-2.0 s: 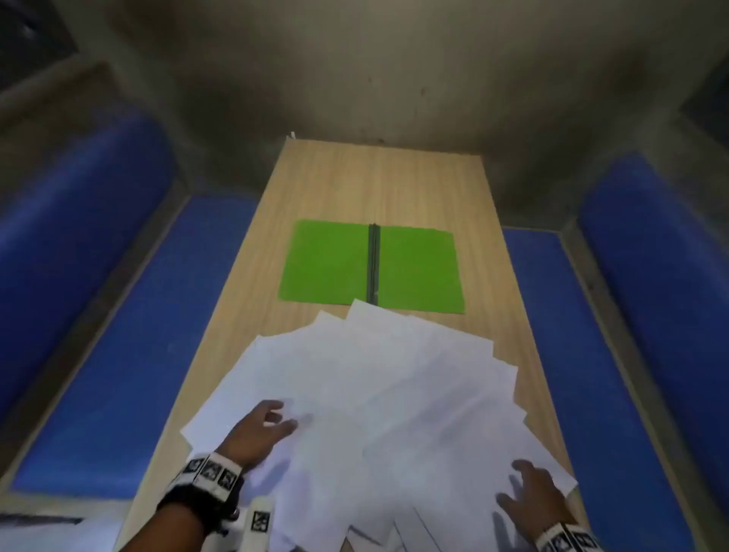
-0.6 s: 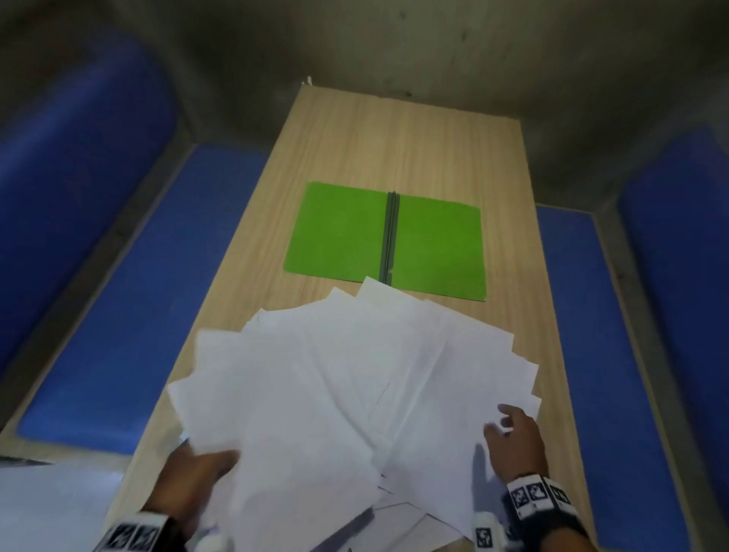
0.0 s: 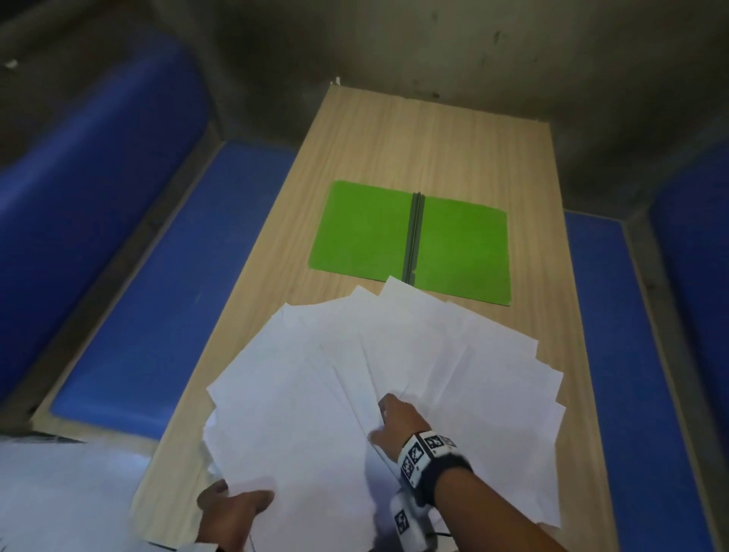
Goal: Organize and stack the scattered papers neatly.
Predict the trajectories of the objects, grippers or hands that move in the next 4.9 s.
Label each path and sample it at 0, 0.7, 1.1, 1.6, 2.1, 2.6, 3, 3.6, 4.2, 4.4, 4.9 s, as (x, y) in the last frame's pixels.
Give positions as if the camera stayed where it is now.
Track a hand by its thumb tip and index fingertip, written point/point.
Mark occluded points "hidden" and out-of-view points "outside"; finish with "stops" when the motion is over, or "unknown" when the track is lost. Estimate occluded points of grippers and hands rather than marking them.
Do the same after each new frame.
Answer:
stack of white papers: (298, 450) (290, 432) (303, 422) (306, 409) (267, 437) (252, 423) (277, 422) (327, 426) (329, 428) (329, 429) (337, 433)
bunch of white paper sheets: hidden hidden hidden hidden hidden (488, 421) (475, 433) (472, 446) (472, 443) (469, 446) (464, 447)
left hand: (283, 496)/(259, 485) (250, 455)/(249, 434) (286, 434)/(267, 415) (271, 436)/(269, 402) (241, 454)/(212, 430) (232, 472)/(213, 444) (244, 439)/(231, 418) (302, 436)/(291, 423) (301, 441)/(292, 426) (299, 444)/(289, 430) (305, 444)/(295, 435)
right hand: (371, 430)/(380, 416) (340, 416)/(355, 412) (337, 423)/(351, 399) (351, 418)/(354, 389) (362, 396)/(383, 413) (448, 393)/(455, 395) (483, 438)/(539, 446) (476, 452)/(539, 452) (475, 460)/(533, 448) (474, 457)/(520, 451) (461, 453)/(489, 458)

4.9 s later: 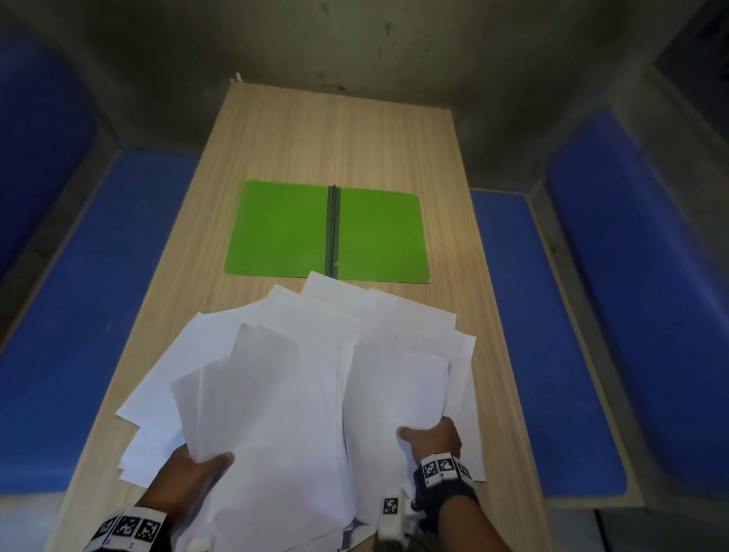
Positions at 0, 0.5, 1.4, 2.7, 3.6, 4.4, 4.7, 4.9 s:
stack of white papers: (270, 438) (258, 435) (174, 442) (205, 437) (284, 416) (312, 361) (317, 367) (315, 353)
bunch of white paper sheets: (396, 423) (389, 422) (433, 356) (324, 391) (310, 405) hidden hidden hidden
left hand: (234, 456)/(225, 450) (227, 456)/(217, 450) (132, 456)/(118, 451) (173, 456)/(159, 453) (251, 432)/(243, 408) (286, 358)/(269, 335) (278, 352)/(256, 322) (242, 312)/(238, 296)
right hand: (394, 429)/(422, 428) (393, 423)/(418, 415) (452, 387)/(454, 383) (336, 388)/(348, 385) (342, 394)/(362, 376) (334, 354)/(348, 329) (349, 356)/(378, 321) (376, 334)/(391, 317)

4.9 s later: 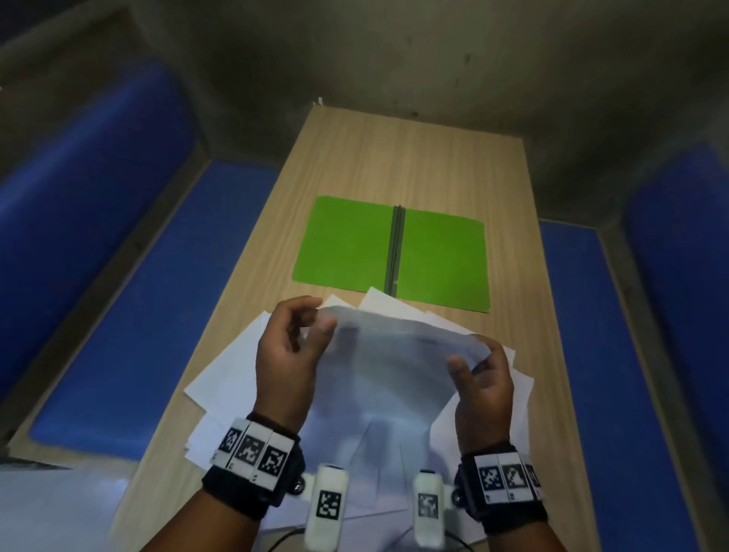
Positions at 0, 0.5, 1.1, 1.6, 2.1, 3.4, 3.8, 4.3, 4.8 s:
stack of white papers: (387, 370) (385, 377) (383, 390) (276, 372) (260, 420) (254, 434) (257, 433) (257, 433) (246, 433)
bunch of white paper sheets: hidden hidden hidden (363, 366) (348, 373) (412, 391) (393, 389) (377, 393) (457, 363)
left hand: (329, 322)/(322, 306) (340, 338)/(318, 313) (353, 389)/(346, 376) (248, 390)/(240, 403) (232, 433)/(224, 450) (230, 452)/(214, 465) (228, 452)/(218, 465) (227, 447)/(219, 459) (217, 452)/(212, 464)
right hand: (447, 360)/(461, 344) (454, 341)/(450, 346) (409, 389)/(420, 376) (375, 363)/(386, 387) (372, 378)/(389, 375) (446, 402)/(467, 392) (431, 374)/(443, 373) (415, 374)/(420, 364) (498, 368)/(503, 368)

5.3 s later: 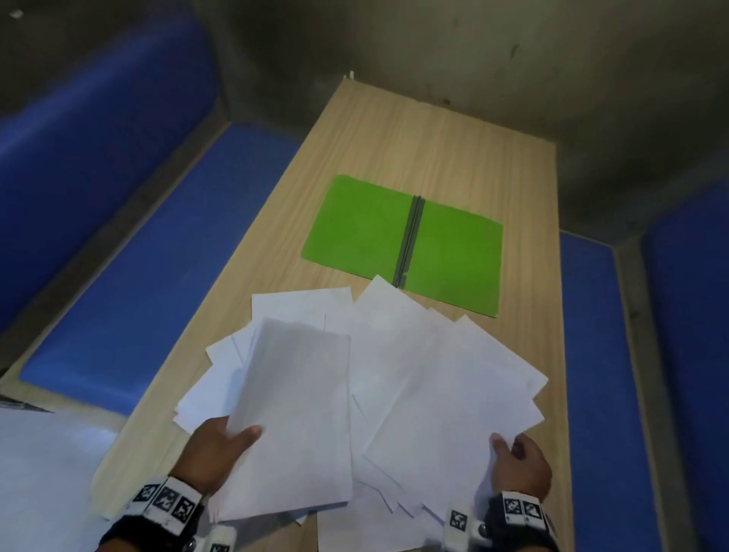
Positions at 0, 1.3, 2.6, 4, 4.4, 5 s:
stack of white papers: (290, 419) (269, 397) (360, 431) (386, 377) stops
bunch of white paper sheets: (450, 410) (530, 389) (377, 430) hidden hidden hidden
left hand: (260, 426)/(255, 435) (239, 410)/(232, 417) (332, 438)/(321, 436) (365, 369)/(352, 336) (359, 350)/(347, 321) (342, 304)/(341, 305)
right hand: (497, 435)/(505, 453) (577, 426)/(567, 447) (431, 442)/(434, 435) (414, 369)/(433, 346) (418, 364)/(443, 340) (465, 330)/(464, 333)

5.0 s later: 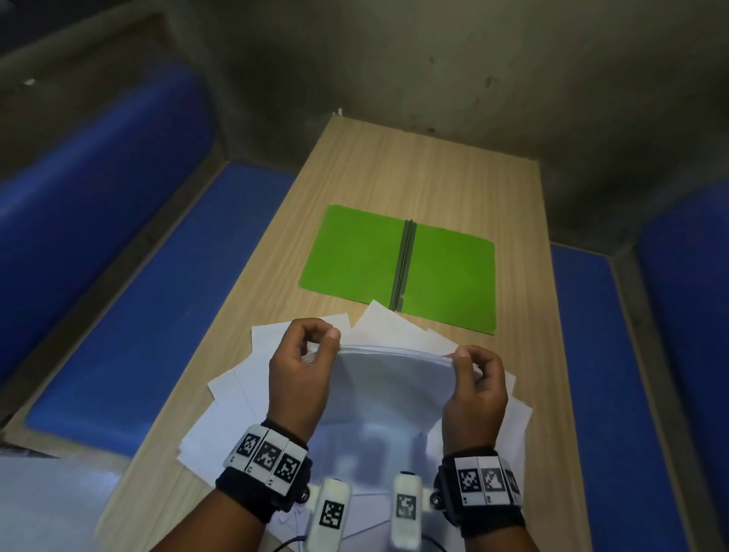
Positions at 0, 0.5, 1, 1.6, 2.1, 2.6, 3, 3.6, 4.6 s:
stack of white papers: (387, 398) (389, 398) (381, 372) (238, 414) (221, 423) (250, 438) (282, 451) (293, 434) (283, 401)
bunch of white paper sheets: hidden hidden hidden (380, 416) (440, 416) (443, 409) (479, 405) (451, 400) (497, 415)
left hand: (336, 332)/(335, 333) (363, 396)/(353, 373) (346, 401)/(341, 385) (221, 429)/(206, 431) (206, 438)/(193, 445) (229, 445)/(220, 455) (256, 456)/(250, 449) (264, 433)/(264, 426) (247, 399)/(246, 381)
right hand: (457, 350)/(457, 353) (413, 390)/(427, 372) (407, 385)/(418, 371) (416, 436)/(429, 428) (474, 464)/(507, 464) (475, 453)/(505, 456) (509, 460)/(514, 452) (482, 464)/(482, 441) (547, 432)/(540, 406)

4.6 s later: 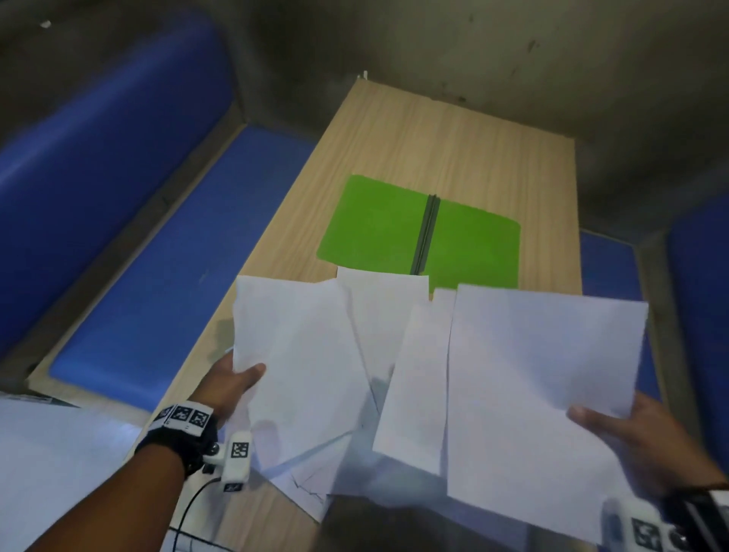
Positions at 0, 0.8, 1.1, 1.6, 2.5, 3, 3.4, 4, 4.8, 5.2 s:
stack of white papers: (300, 370) (349, 470) (336, 446) (351, 436) (354, 440) (355, 438) (359, 443) (331, 442) (309, 418) (217, 412)
bunch of white paper sheets: (518, 398) (387, 357) (481, 302) (368, 437) hidden hidden hidden hidden hidden hidden
white paper sheet: hidden hidden hidden hidden (374, 435) (370, 421) (494, 346) (369, 459) hidden hidden
white paper sheet: (382, 324) (382, 324) (382, 324) (382, 324) (382, 324) (382, 324) (382, 324) (382, 324) (371, 301) (409, 364)
left hand: (265, 365)/(264, 347) (321, 454)/(324, 432) (297, 441)/(302, 430) (318, 419)/(313, 420) (323, 428)/(316, 420) (319, 454)/(317, 430) (306, 459)/(310, 438) (297, 408)/(316, 433) (278, 448)/(263, 411) (195, 444)/(183, 421)
right hand: (572, 419)/(564, 392) (428, 355)/(435, 346) (508, 330)/(516, 316) (397, 446)/(409, 421) (428, 446)/(447, 456) (454, 371)/(467, 383) (558, 309)/(545, 301) (359, 372)/(351, 371) (396, 349)/(412, 348) (437, 410)/(444, 430)

